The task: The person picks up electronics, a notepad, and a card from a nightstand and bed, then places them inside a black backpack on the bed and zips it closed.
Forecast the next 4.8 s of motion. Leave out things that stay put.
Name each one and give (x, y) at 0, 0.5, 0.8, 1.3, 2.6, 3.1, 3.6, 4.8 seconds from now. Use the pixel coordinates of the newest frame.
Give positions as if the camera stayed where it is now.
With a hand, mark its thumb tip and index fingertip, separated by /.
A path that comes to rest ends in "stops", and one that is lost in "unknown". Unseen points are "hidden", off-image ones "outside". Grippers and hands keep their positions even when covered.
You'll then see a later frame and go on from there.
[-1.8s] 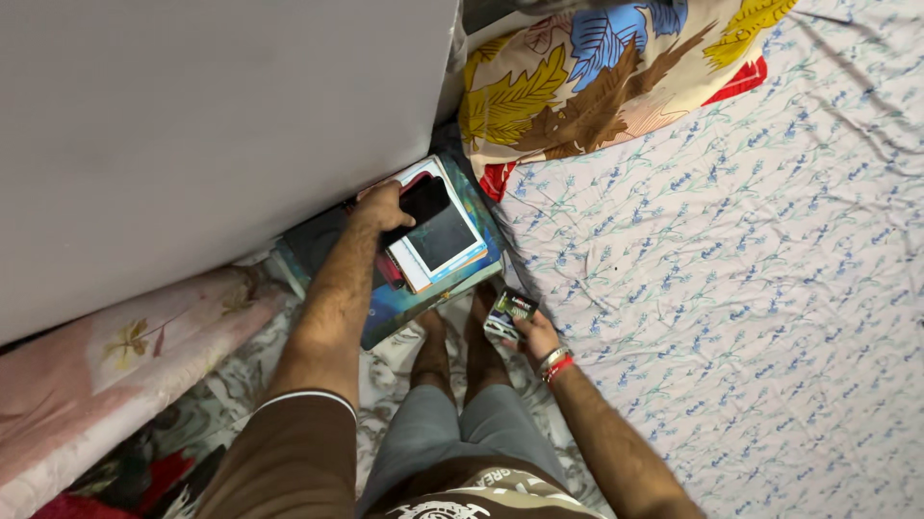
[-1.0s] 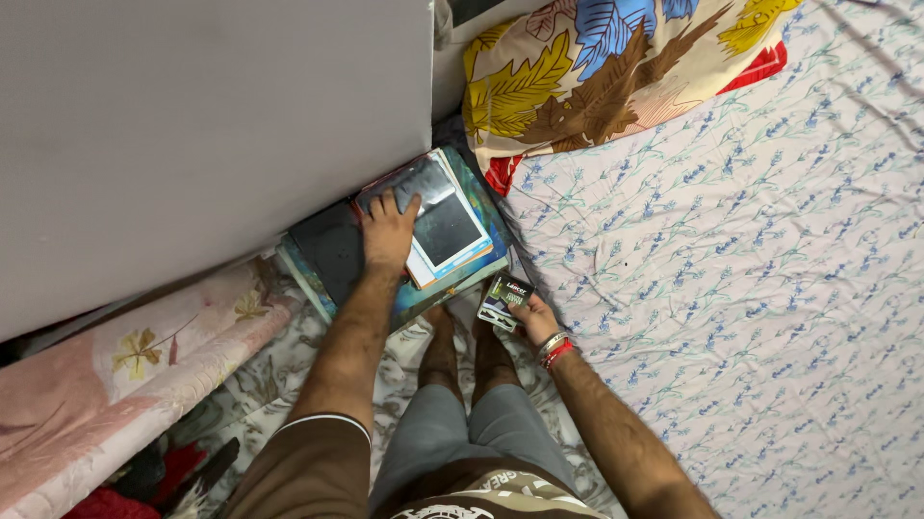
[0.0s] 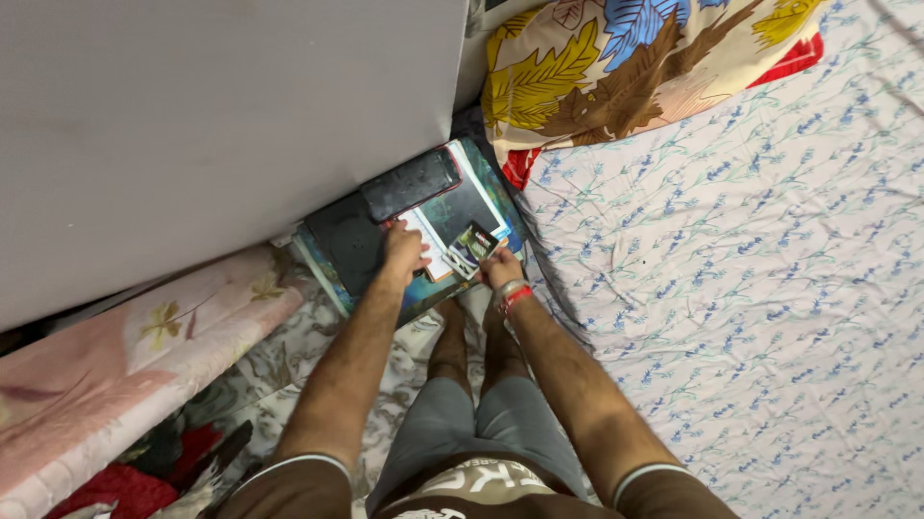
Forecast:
small black and green memory card package: (471, 249) (456, 227) (456, 227) (456, 227) hidden hidden hidden hidden
left hand: (419, 238)/(413, 223) (396, 353)/(399, 350) (401, 342)/(401, 336) (479, 351)/(480, 339) (647, 468)/(644, 456) (693, 495)/(688, 484) outside outside
right hand: (482, 259)/(486, 251) (490, 294)/(487, 291) (568, 376)/(567, 366) (587, 460)/(588, 446) outside outside outside outside

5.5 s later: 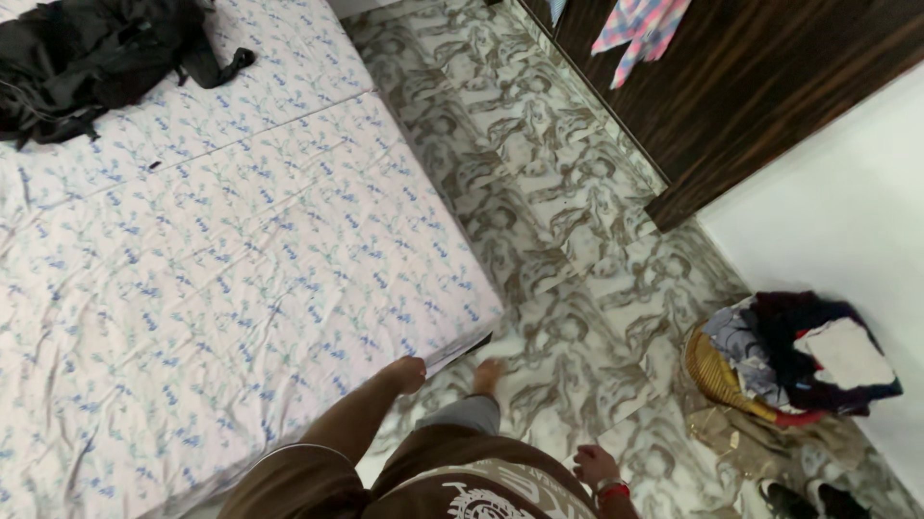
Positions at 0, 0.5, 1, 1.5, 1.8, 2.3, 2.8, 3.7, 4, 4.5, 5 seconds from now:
black backpack: (90, 61) (90, 61) (90, 61) (90, 61) (90, 61) (90, 61) (90, 61) (90, 61) (90, 61) (91, 65) (95, 82)
left hand: (424, 378)/(423, 381) (462, 290)/(460, 297) (474, 232)/(473, 234) (471, 191)/(466, 195) (458, 160)/(457, 166) (374, 77)/(372, 83) (329, 22)/(326, 27) (301, 11)/(300, 18) (306, 12)/(306, 21) (373, 44)/(373, 52) (367, 44)/(367, 51)
right hand: (575, 445)/(573, 441) (604, 317)/(603, 322) (596, 216)/(595, 218) (584, 151)/(582, 154) (550, 109)/(549, 112) (442, 37)/(439, 41) outside outside outside outside (161, 6)/(141, 1)

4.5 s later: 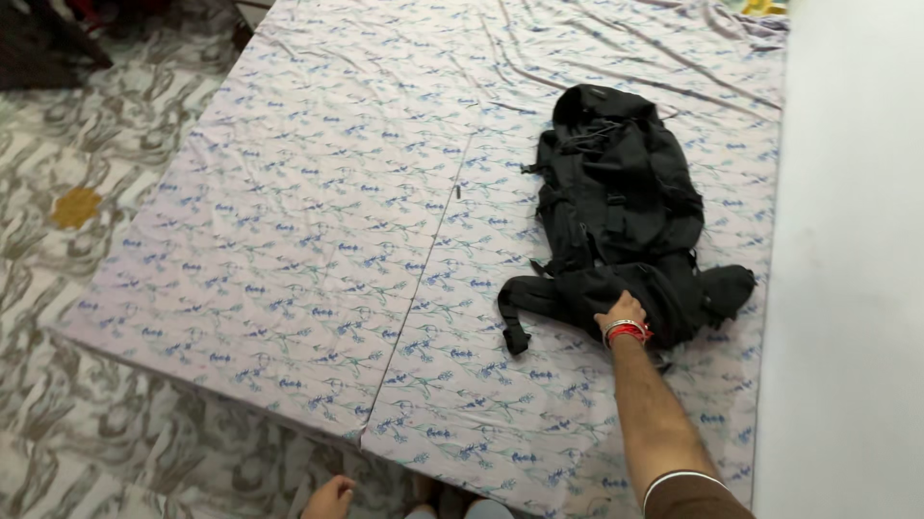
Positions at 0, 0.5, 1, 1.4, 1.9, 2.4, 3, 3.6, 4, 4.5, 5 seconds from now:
black backpack: (621, 213) (623, 213) (628, 217) (595, 250) (491, 338) (494, 345) (496, 346) (499, 342) stops
left hand: (354, 488)/(356, 481) (374, 486)/(374, 479) (373, 480)/(373, 478) (381, 441)/(381, 434) (363, 439)/(353, 428) (346, 444)/(343, 436) (342, 445)/(343, 438) (343, 449)/(343, 445) (344, 449)/(344, 445) (369, 387)/(357, 392) (414, 343)/(400, 348)
right hand: (595, 314)/(628, 290) (598, 300)/(620, 286) (592, 310)/(598, 310) (519, 345)/(529, 349) (356, 433)/(370, 436) (430, 366)/(433, 358) (417, 354)/(425, 364) (408, 352)/(408, 358) (388, 353)/(384, 352) (399, 381)/(399, 379) (381, 403)/(384, 405)

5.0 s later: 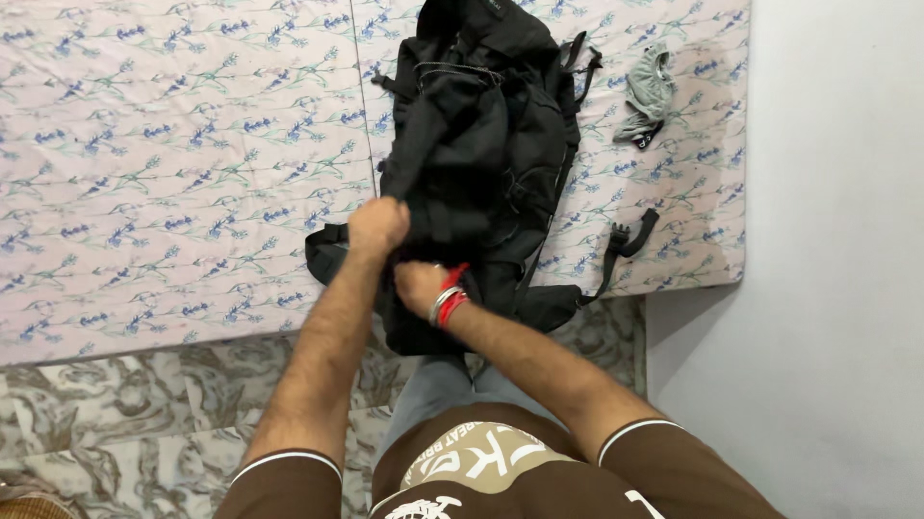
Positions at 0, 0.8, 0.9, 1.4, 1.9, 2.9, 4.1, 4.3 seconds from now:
black backpack: (472, 166) (471, 175) (473, 176) (480, 188) (480, 189) (480, 191) stops
left hand: (404, 206)/(390, 218) (428, 311)/(435, 298) (423, 310)/(427, 300) (422, 329)/(405, 301) (395, 324)/(397, 315) (427, 308)/(416, 305) (403, 298)/(391, 304) (446, 306)/(426, 297)
right hand: (400, 281)/(403, 281) (438, 316)/(443, 313) (431, 322)/(437, 320) (439, 331)/(441, 327) (453, 295)/(452, 285) (490, 361)/(499, 351) (499, 300)/(506, 297) (494, 305)/(506, 306)

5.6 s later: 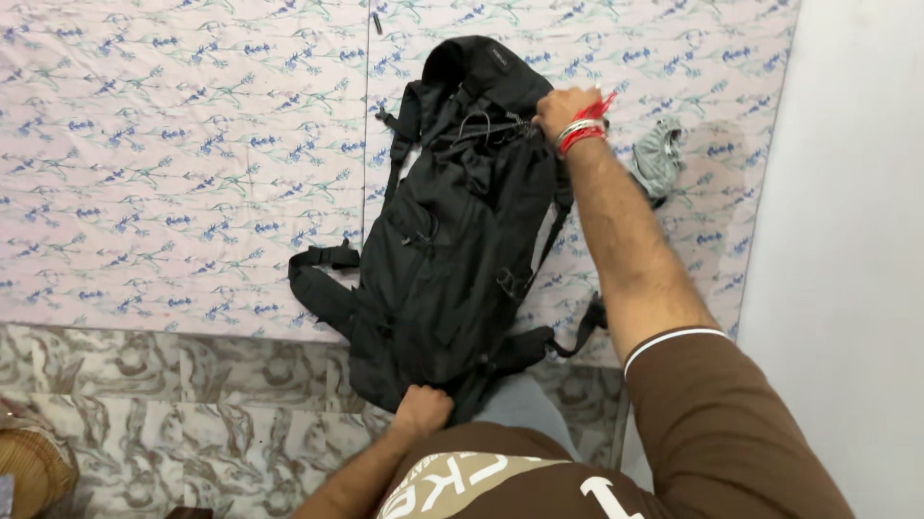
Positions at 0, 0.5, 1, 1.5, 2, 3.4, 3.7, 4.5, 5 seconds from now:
black backpack: (459, 238) (451, 224) (450, 222) (449, 209) (455, 197) (460, 210) (459, 212) (463, 215) (455, 217)
left hand: (442, 408)/(439, 411) (439, 390)/(432, 385) (443, 391)/(433, 386) (460, 231)/(452, 228) (482, 233)/(481, 212) (488, 230)/(470, 212) (486, 229)/(469, 210) (496, 228)/(475, 195) (480, 243)/(465, 218)
right hand: (537, 120)/(550, 120) (497, 106)/(489, 77) (486, 82)/(486, 82) (531, 102)/(517, 75) (538, 144)/(514, 126) (493, 208)/(484, 205) (496, 211)/(483, 203) (481, 224)/(467, 181) (534, 133)/(524, 115)

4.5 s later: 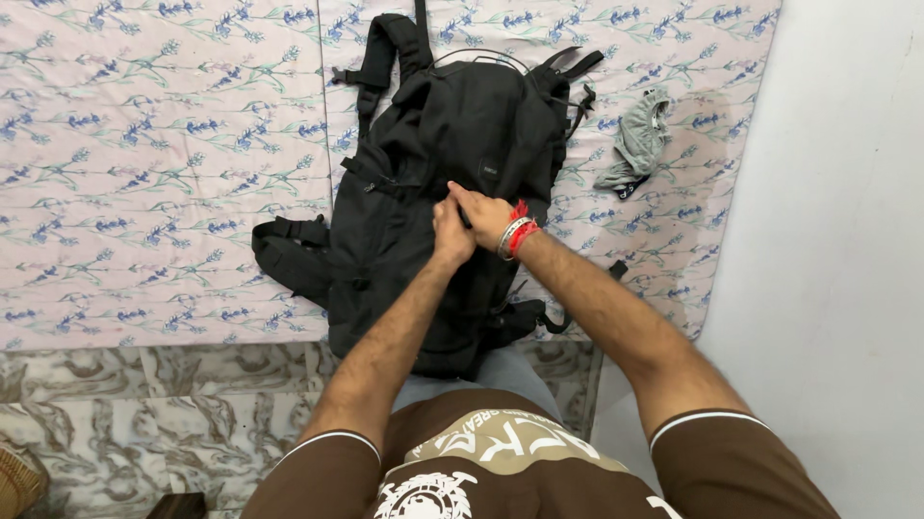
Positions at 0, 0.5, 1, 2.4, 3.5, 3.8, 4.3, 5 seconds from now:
black backpack: (445, 213) (439, 223) (427, 254) outside outside outside outside outside
left hand: (480, 223)/(456, 188) (467, 246)/(449, 220) (413, 392)/(401, 367) (372, 492)/(328, 490) outside outside outside outside
right hand: (466, 225)/(450, 181) (523, 128)/(512, 108) (453, 156)/(467, 105) outside outside outside outside outside

